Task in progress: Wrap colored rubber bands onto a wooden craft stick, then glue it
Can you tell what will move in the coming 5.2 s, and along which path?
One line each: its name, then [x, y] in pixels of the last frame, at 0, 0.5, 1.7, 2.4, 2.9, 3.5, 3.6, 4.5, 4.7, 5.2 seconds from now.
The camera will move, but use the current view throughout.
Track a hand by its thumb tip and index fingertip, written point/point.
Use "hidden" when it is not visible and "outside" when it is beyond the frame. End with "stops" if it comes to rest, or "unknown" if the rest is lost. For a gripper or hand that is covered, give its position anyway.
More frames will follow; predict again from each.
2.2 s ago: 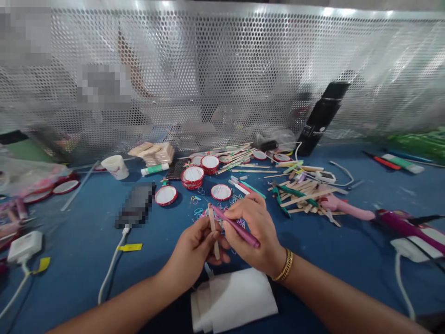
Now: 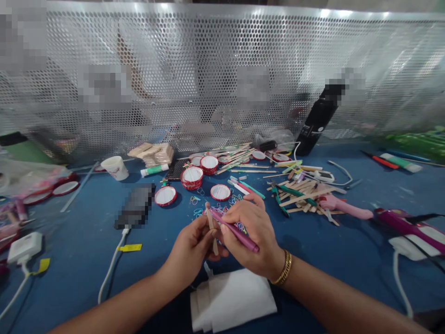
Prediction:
pink pen: [235, 230] [241, 222] [236, 225] [235, 228] [235, 229] [238, 228] [236, 229] [237, 230] [237, 229] [238, 226]
right hand: [227, 226]/[227, 227] [232, 217]/[232, 218] [230, 221]/[229, 222] stops

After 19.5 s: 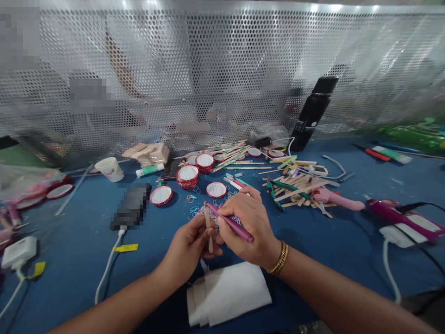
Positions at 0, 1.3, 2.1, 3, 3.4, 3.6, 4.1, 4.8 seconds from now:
wooden craft stick: [209, 230] [207, 229] [197, 236] [194, 241] stops
pink pen: [230, 223] [230, 221] [232, 224] [218, 231] stops
left hand: [221, 226]/[220, 230] [214, 226]/[215, 229] [208, 231]/[206, 234] [206, 237]/[204, 237] [205, 237]/[203, 240] [206, 238]/[201, 243] [205, 237]/[200, 243] [202, 234]/[201, 238]
right hand: [224, 218]/[223, 221] [223, 216]/[224, 219] [222, 217]/[219, 212] [210, 230]/[208, 229] [210, 227]/[208, 226] stops

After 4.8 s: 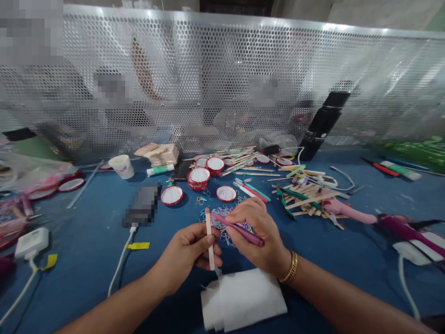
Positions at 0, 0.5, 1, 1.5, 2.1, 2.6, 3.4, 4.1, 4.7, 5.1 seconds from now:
pink pen: [238, 228] [241, 229] [237, 238] [237, 237] [240, 234] [235, 237] [243, 229] [235, 237] [239, 232] [236, 237]

